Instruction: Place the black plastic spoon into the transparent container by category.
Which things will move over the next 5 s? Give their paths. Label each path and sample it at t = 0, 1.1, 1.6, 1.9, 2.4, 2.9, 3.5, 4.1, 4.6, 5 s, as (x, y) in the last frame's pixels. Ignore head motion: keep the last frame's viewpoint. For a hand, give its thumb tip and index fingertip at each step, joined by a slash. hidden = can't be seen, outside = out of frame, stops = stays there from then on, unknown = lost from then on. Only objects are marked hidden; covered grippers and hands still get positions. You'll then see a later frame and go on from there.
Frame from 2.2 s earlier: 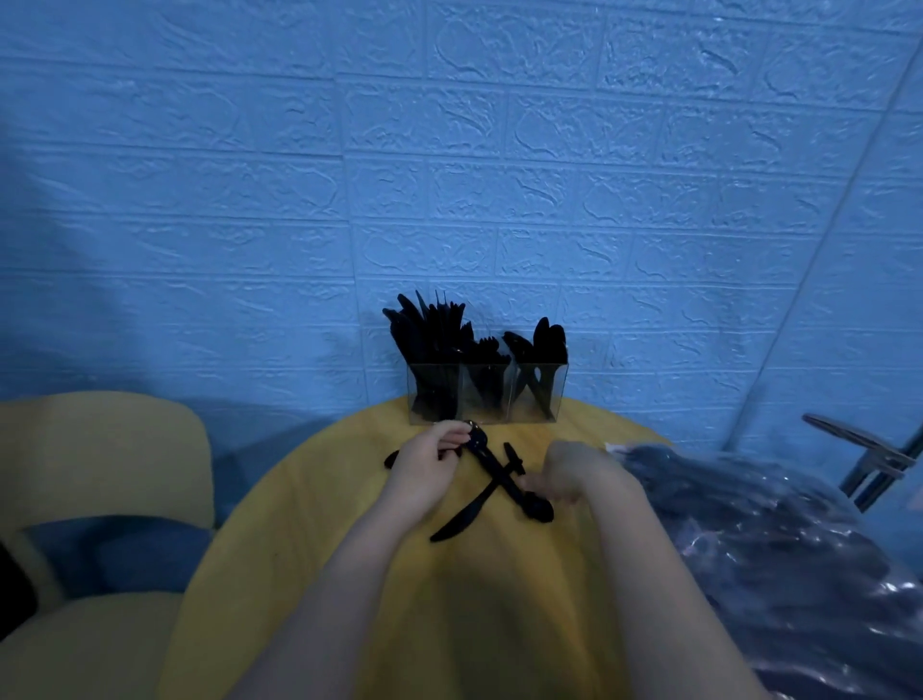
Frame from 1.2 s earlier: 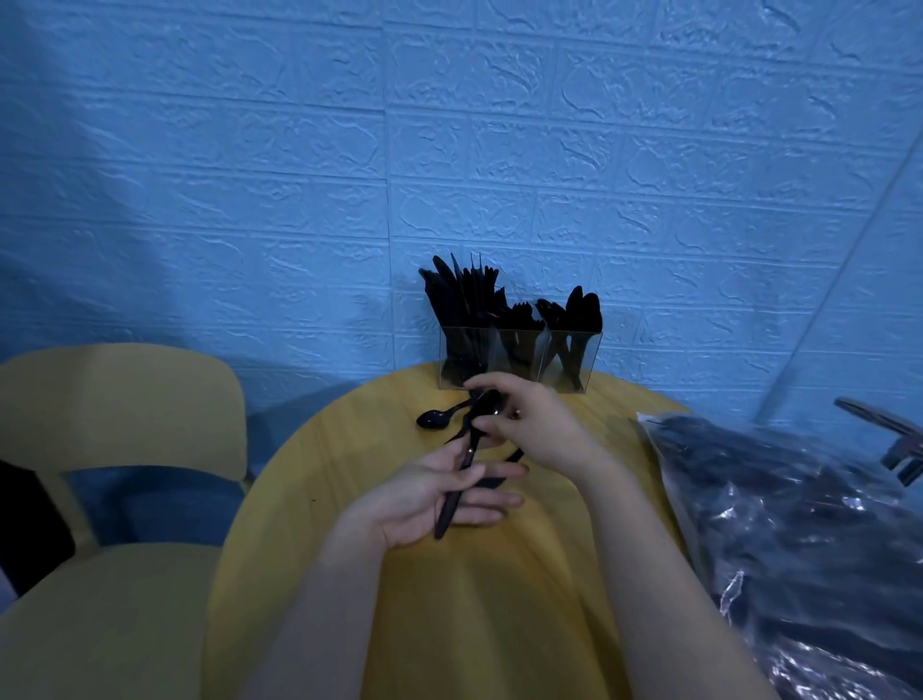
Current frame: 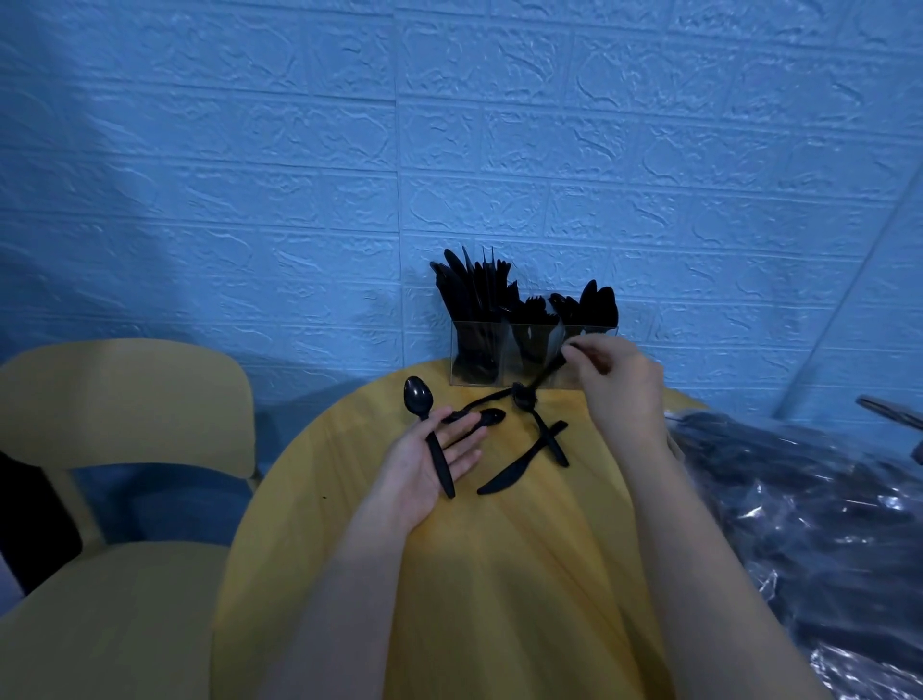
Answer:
black plastic spoon: (430, 436) (421, 430) (422, 426) (438, 428) (405, 420) (403, 421) (395, 421) (426, 424) (410, 429) (409, 426)
black plastic spoon: (549, 369) (422, 420) (422, 424) (438, 426) (405, 419) (403, 420) (395, 420) (426, 423) (410, 428) (408, 425)
black plastic spoon: (544, 429) (539, 423) (541, 413) (466, 395) (405, 407) (405, 412) (398, 411) (431, 416) (413, 424) (412, 420)
black plastic spoon: (476, 429) (476, 429) (476, 429) (476, 429) (476, 429) (476, 429) (458, 453) (464, 422) (415, 417) (412, 411)
black plastic spoon: (477, 403) (477, 403) (477, 403) (477, 403) (477, 403) (477, 403) (477, 403) (477, 403) (462, 412) (467, 353)
left hand: (445, 412)/(461, 404) (429, 409)/(443, 415) (428, 410)/(443, 412) (447, 415)/(467, 412) (412, 404)/(427, 404) (407, 400)/(424, 407) (399, 400)/(417, 405) (436, 403)/(450, 412) (418, 401)/(432, 404) (420, 402)/(435, 404)
right hand: (571, 343)/(565, 340) (541, 440)/(553, 433) (547, 435)/(552, 438) (479, 428)/(480, 439) (477, 423)/(484, 428) (473, 414)/(502, 404) (478, 437)/(467, 416) (450, 371)/(451, 369) (442, 423)/(442, 393) (437, 356)/(454, 340)

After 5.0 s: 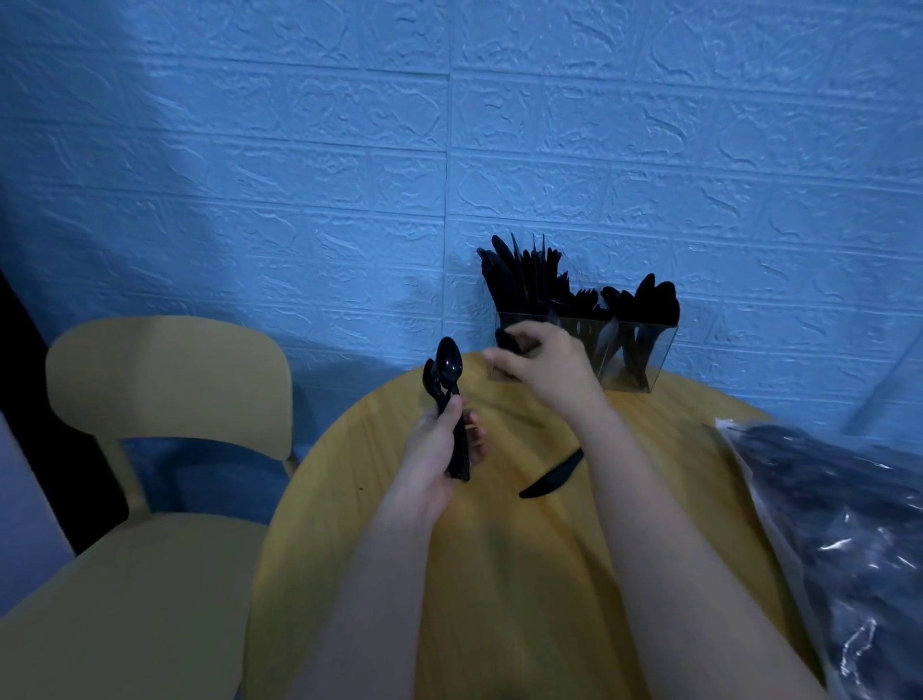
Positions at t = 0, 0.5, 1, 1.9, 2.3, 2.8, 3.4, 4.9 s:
black plastic spoon: (448, 420) (488, 431) (649, 362) hidden hidden hidden hidden hidden
black plastic spoon: (448, 419) (488, 430) (649, 362) hidden hidden hidden hidden hidden
black plastic spoon: (453, 414) (491, 427) (649, 362) hidden hidden hidden hidden hidden
black plastic spoon: (456, 406) (492, 426) (661, 355) hidden hidden hidden hidden hidden
black plastic spoon: (516, 346) (492, 421) (643, 365) hidden hidden hidden hidden hidden
black plastic knife: (567, 466) (567, 466) (567, 466) (567, 466) (567, 466) (559, 469) (547, 398) (578, 307)
left hand: (461, 395)/(477, 398) (496, 391)/(512, 410) (677, 350)/(687, 368) (620, 342)/(632, 304) (618, 347)/(636, 312) (570, 466)/(558, 446) (542, 390)/(545, 387) (535, 363)/(550, 328)
right hand: (483, 348)/(500, 331) (463, 347)/(499, 374) (628, 302)/(642, 299) (679, 239)/(692, 241) (651, 288)/(666, 293) (577, 453)/(560, 432) (557, 402)/(552, 398) (576, 312)/(582, 272)

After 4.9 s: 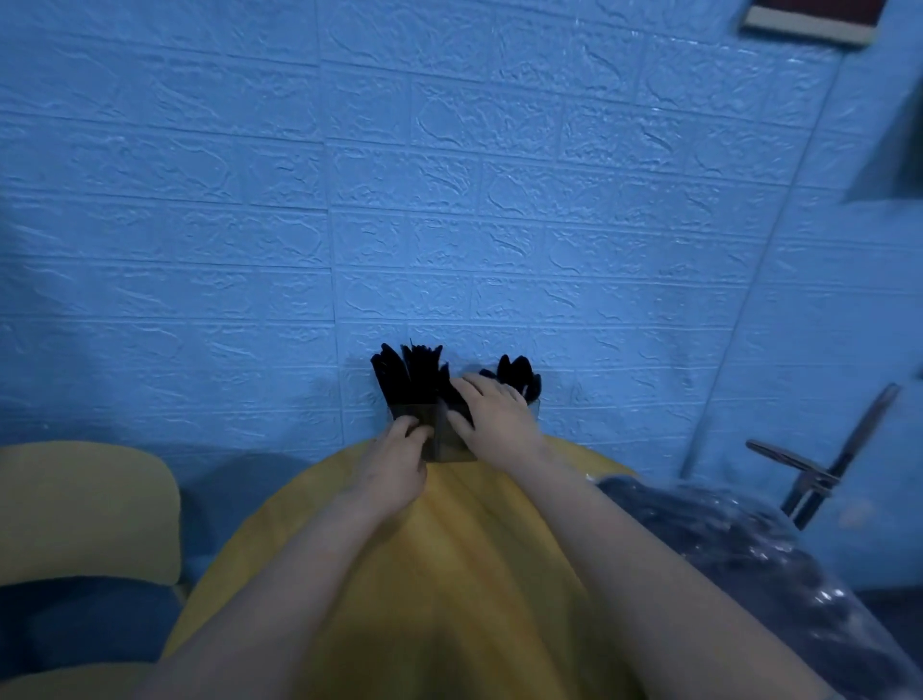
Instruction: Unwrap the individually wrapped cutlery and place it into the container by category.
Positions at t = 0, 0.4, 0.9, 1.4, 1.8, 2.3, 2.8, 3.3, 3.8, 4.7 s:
large plastic bag of wrapped cutlery: (743, 585) (743, 585) (699, 609) (709, 585) (719, 588) (742, 609) (759, 639) (767, 661) outside outside
bunch of wrapped black cutlery: hidden hidden hidden hidden hidden outside outside outside outside (388, 614)
left hand: (421, 452)/(433, 417) (636, 646)/(640, 625) outside outside/(819, 676) outside/(838, 663) outside/(826, 679) outside outside (569, 698)/(600, 694) (392, 632)/(371, 561)
right hand: (449, 406)/(452, 369) (689, 601)/(681, 576) outside/(803, 677) outside outside/(745, 623) outside outside outside outside/(592, 691) (415, 599)/(430, 543)

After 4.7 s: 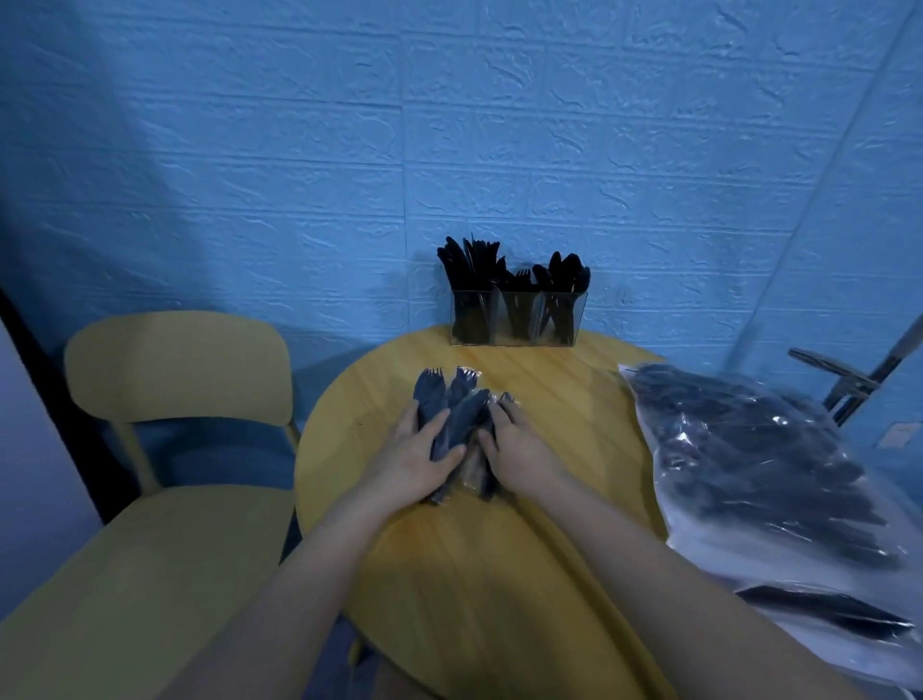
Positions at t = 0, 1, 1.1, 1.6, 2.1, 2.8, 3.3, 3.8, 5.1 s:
large plastic bag of wrapped cutlery: (779, 505) (779, 505) (779, 505) (750, 473) (736, 456) (765, 458) (779, 451) (756, 446) (742, 463)
bunch of wrapped black cutlery: (459, 433) (426, 377) stops
bunch of wrapped black cutlery: hidden hidden hidden hidden hidden hidden (780, 460) (765, 492) (685, 410)
left hand: (463, 440)/(444, 398) (577, 421)/(580, 399) (663, 468)/(669, 445) (699, 495)/(721, 466) (704, 440)/(683, 442) (737, 417)/(785, 423) (715, 397)/(802, 401) (712, 413)/(767, 410) (631, 331)/(690, 396)
right hand: (479, 425)/(490, 391) (581, 409)/(577, 392) (661, 434)/(656, 415) (689, 440)/(693, 410) (741, 393)/(737, 377) (771, 538)/(754, 495) (739, 457)/(719, 415) (737, 520)/(742, 472) (670, 417)/(646, 361)

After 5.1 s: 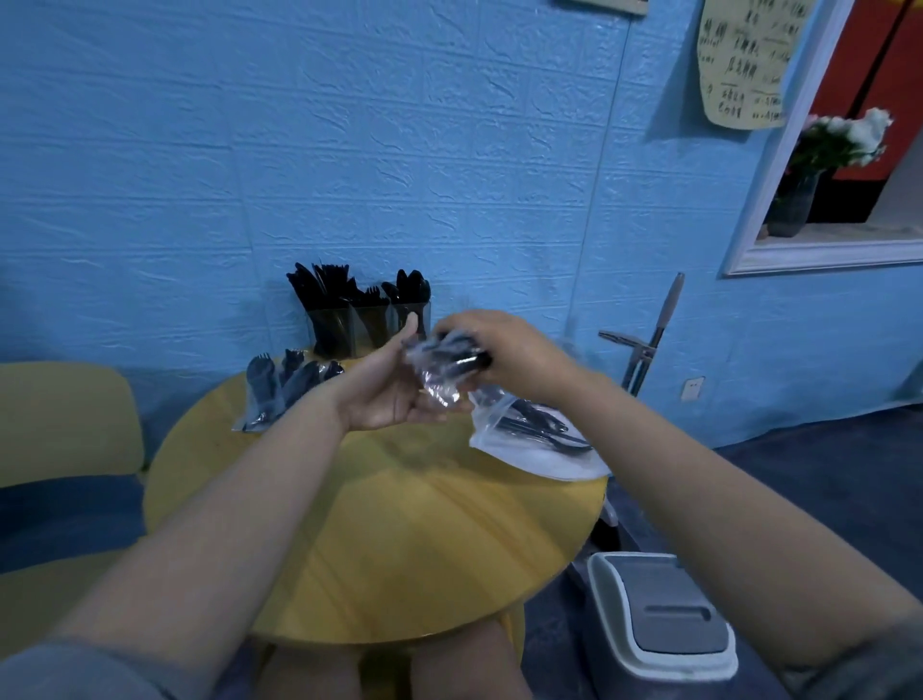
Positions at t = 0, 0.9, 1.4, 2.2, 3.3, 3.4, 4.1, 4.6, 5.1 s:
large plastic bag of wrapped cutlery: (545, 430) (545, 430) (544, 409) (551, 392) (541, 401) (541, 401) (565, 405) (571, 415) (571, 415)
bunch of wrapped black cutlery: (448, 362) (364, 377) (364, 391) stops
small bunch of wrapped black cutlery: hidden hidden hidden (541, 397) (408, 292) (380, 292) (382, 374) (386, 362) (339, 363)
left hand: (424, 318)/(474, 360) (369, 389)/(341, 366) (519, 412)/(525, 402) (484, 384)/(539, 351) (428, 306)/(428, 304) (395, 302)/(393, 303) (381, 365)/(377, 369) (393, 355)/(389, 366) (344, 366)/(324, 356)
right hand: (461, 378)/(438, 338) (414, 381)/(368, 342) (540, 353)/(535, 350) (530, 415)/(523, 387) (427, 321)/(423, 302) (394, 322)/(402, 303) (497, 442)/(497, 409) (415, 392)/(429, 374) (372, 373)/(372, 373)

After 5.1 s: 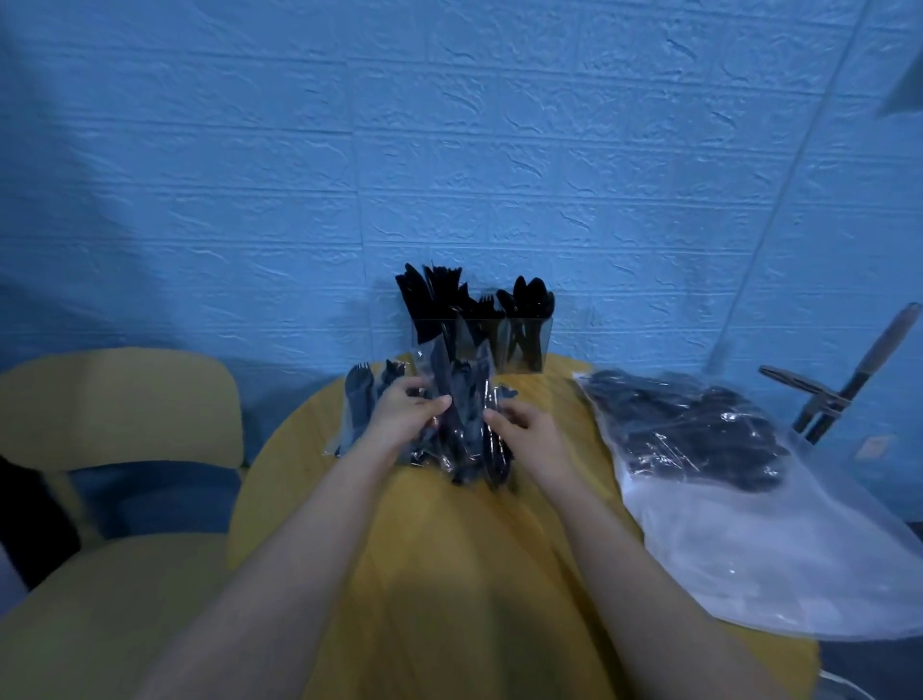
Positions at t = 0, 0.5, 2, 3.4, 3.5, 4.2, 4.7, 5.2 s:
small bunch of wrapped black cutlery: (451, 411) (432, 408) stops
single wrapped black cutlery packet: (492, 419) (528, 405) (468, 471) (460, 447) (459, 447) (472, 398) (464, 397) (456, 396)
left hand: (449, 395)/(427, 378) (425, 385)/(411, 375) (491, 418)/(497, 412) (481, 435)/(478, 425) (480, 431)/(476, 419) (419, 383)/(424, 384) (398, 390)/(402, 386) (380, 367)/(400, 380)
right hand: (483, 410)/(481, 407) (532, 397)/(526, 392) (497, 404)/(495, 396) (479, 426)/(487, 438) (478, 421)/(486, 429) (529, 389)/(532, 380) (529, 387)/(522, 384) (520, 396)/(522, 392)

